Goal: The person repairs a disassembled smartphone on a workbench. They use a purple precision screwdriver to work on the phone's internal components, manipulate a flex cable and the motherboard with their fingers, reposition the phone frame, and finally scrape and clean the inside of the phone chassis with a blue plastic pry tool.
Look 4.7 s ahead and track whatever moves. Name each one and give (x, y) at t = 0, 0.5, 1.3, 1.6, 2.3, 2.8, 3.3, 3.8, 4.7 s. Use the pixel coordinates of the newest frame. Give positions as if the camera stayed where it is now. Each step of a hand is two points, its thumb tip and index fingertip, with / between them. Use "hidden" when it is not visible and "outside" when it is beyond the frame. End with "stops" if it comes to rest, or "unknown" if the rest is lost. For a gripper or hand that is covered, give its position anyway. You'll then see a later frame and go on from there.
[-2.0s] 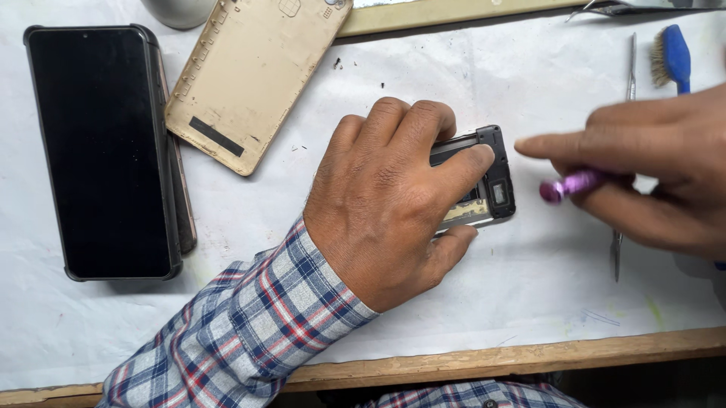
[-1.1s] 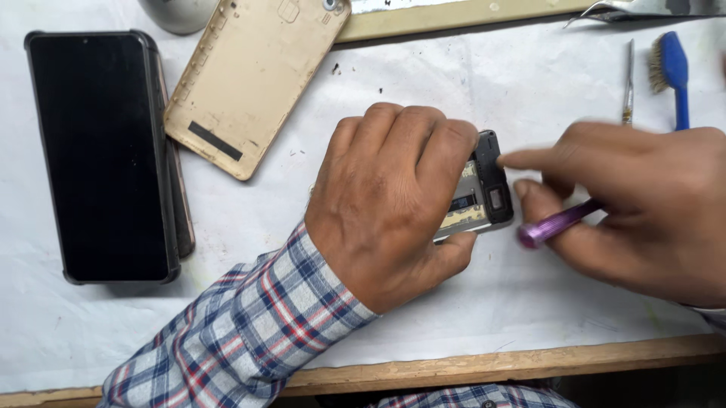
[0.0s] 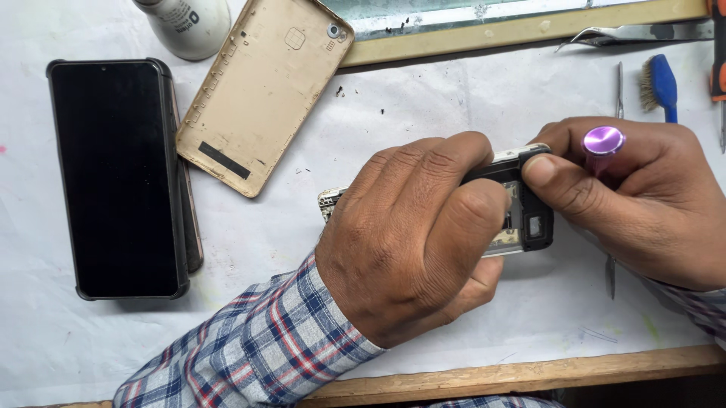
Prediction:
disassembled smartphone chassis: (476, 207) (474, 206) (472, 199) (466, 198) (459, 185) (455, 182) (468, 208) (434, 227) (434, 227)
purple precision screwdriver: (600, 152) (601, 158) (573, 156) (571, 165) (572, 168) (574, 176) (640, 125) (630, 119) (598, 98)
left hand: (494, 255)/(492, 195) (499, 243)/(490, 189) (495, 244)/(473, 181) (492, 244)/(471, 175) (478, 231)/(455, 167) (479, 221)/(451, 163) (476, 251)/(477, 181) (471, 204)/(437, 145) (399, 102)/(387, 109)
right hand: (535, 169)/(524, 185) (529, 178)/(544, 202) (529, 184)/(519, 196) (521, 194)/(518, 202) (511, 201)/(537, 220) (520, 204)/(539, 222) (667, 64)/(571, 107) (704, 63)/(602, 98) (614, 85)/(568, 84)

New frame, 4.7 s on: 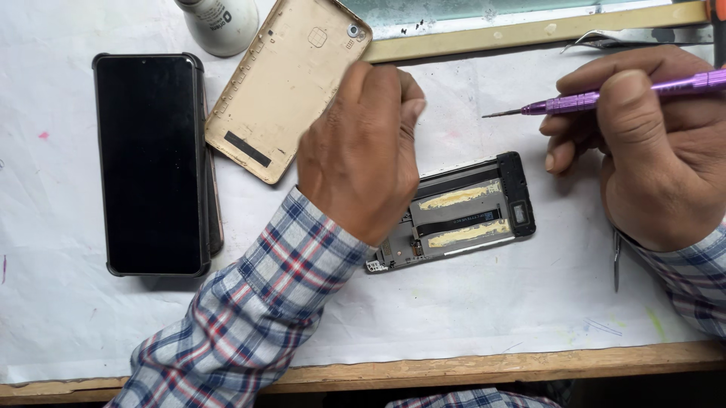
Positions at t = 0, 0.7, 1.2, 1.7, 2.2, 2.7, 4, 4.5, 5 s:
purple precision screwdriver: (607, 99) (600, 179) (595, 175) (598, 160) (607, 138) (616, 147) (627, 136) (610, 130) (582, 126)
left hand: (417, 101)/(405, 107) (439, 116)/(448, 140) (438, 117)/(450, 141) (446, 127)/(453, 144) (443, 154)/(438, 137) (454, 185)/(441, 163) (512, 167)/(498, 121) (592, 158)/(578, 133) (575, 155)/(563, 128)
right hand: (622, 85)/(578, 86) (583, 184)/(571, 148) (576, 181)/(564, 142) (603, 177)/(575, 133) (654, 141)/(606, 120) (615, 141)/(599, 137) (537, 170)/(568, 143) (541, 187)/(557, 112) (570, 149)/(558, 116)

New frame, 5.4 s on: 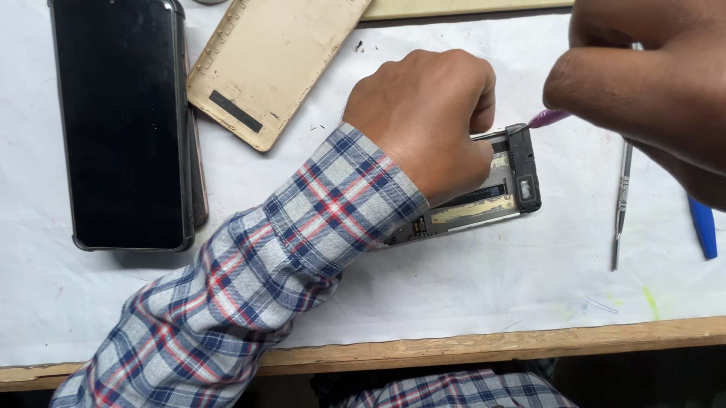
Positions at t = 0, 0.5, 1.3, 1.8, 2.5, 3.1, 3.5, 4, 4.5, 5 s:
purple precision screwdriver: (552, 116) (543, 124) (541, 124) (556, 119) (550, 123) (551, 123) (550, 123) (554, 120) outside outside
right hand: (562, 122)/(569, 107) (564, 138)/(624, 122) (565, 134)/(619, 111) (582, 121)/(591, 88) (569, 104)/(567, 80) (570, 131)/(572, 92) (570, 124)/(584, 92) (580, 135)/(592, 116) outside/(597, 10) (541, 6)/(554, 11)

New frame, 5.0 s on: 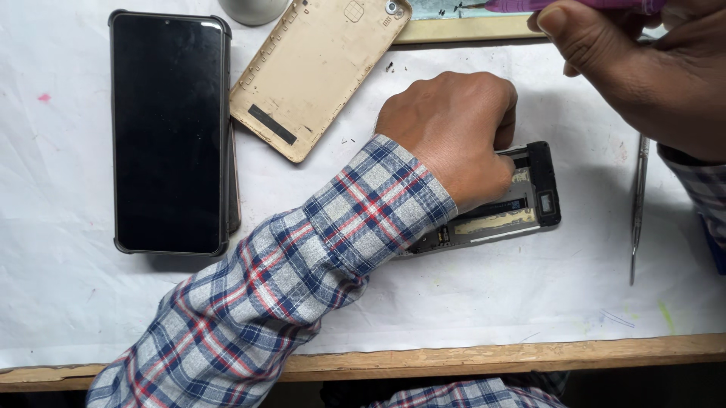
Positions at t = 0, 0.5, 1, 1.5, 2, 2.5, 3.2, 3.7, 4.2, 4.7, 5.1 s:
purple precision screwdriver: (590, 3) (612, 14) (645, 71) (633, 89) (632, 90) (634, 92) (632, 96) (634, 103) (644, 131) (642, 174) (639, 177)
left hand: (485, 161)/(486, 145) (482, 159)/(486, 145) (533, 109)/(517, 82) (523, 109)/(513, 93) (521, 107)/(513, 91) (521, 106)/(520, 95) (519, 107)/(518, 95) (515, 114)/(517, 106) (513, 132)/(510, 101) (502, 180)/(505, 134) (499, 179)/(508, 135)
right hand: (562, 38)/(573, 42) (634, 28)/(615, 37) (721, 96)/(688, 90) (712, 115)/(677, 101) (708, 111)/(676, 101) (707, 110)/(671, 102) (702, 110)/(667, 103) (694, 108)/(660, 108) (683, 114)/(651, 124) (656, 168)/(652, 164) (651, 174)/(651, 171)

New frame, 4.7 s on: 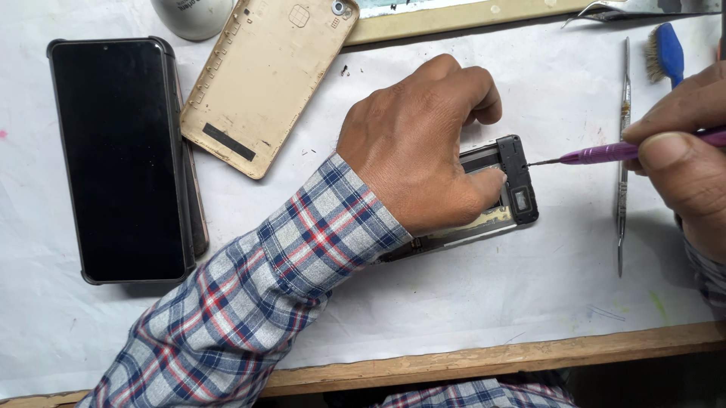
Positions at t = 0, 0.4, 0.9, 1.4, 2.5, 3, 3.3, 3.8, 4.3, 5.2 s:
purple precision screwdriver: (630, 150) (625, 154) (635, 146) (646, 144) (574, 142) (575, 149) (565, 151) (569, 149) (562, 150) (562, 152)
left hand: (476, 171)/(476, 121) (473, 170)/(479, 122) (513, 167)/(515, 126) (587, 177)/(579, 147) (507, 150)/(507, 115) (512, 159)/(501, 127) (512, 161)/(499, 131) stops
right hand: (643, 144)/(640, 138) (636, 151)/(639, 146) (607, 162)/(628, 141) (574, 171)/(599, 131) (590, 171)/(609, 142) (584, 175)/(581, 133) (580, 149)/(585, 118) (593, 168)/(596, 125) (580, 162)/(602, 129) (586, 153)/(591, 125)

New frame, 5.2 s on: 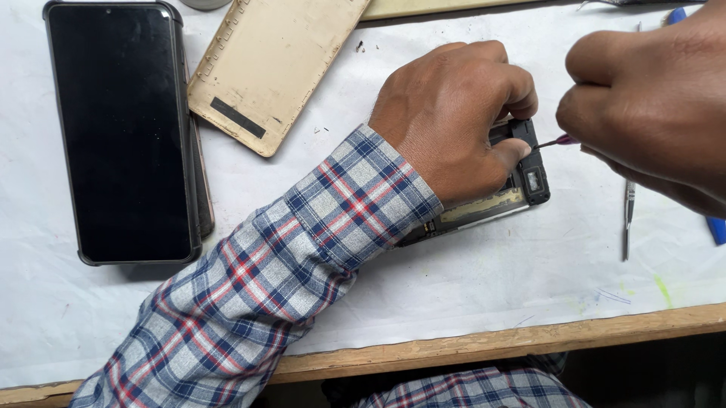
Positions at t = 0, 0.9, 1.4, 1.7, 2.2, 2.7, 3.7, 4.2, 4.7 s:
disassembled smartphone chassis: (466, 196) (463, 191) (461, 189) (461, 189) (461, 188) (453, 182) stops
purple precision screwdriver: (566, 139) (654, 33) outside outside outside outside (617, 11) (618, 9) (617, 15)
left hand: (520, 147)/(508, 120) (515, 140)/(493, 120) (515, 139)/(495, 118) (517, 143)/(496, 119) (518, 142)/(494, 118) (519, 84)/(484, 65) (488, 5)/(491, 13) (493, 14)/(496, 14) (488, 11)/(495, 17)
right hand: (590, 140)/(595, 113) (605, 67)/(614, 66) outside/(607, 25) outside/(567, 31) outside/(556, 31) (664, 29)/(654, 32) (676, 33)/(659, 34) (681, 31)/(660, 31) (677, 38)/(659, 42)

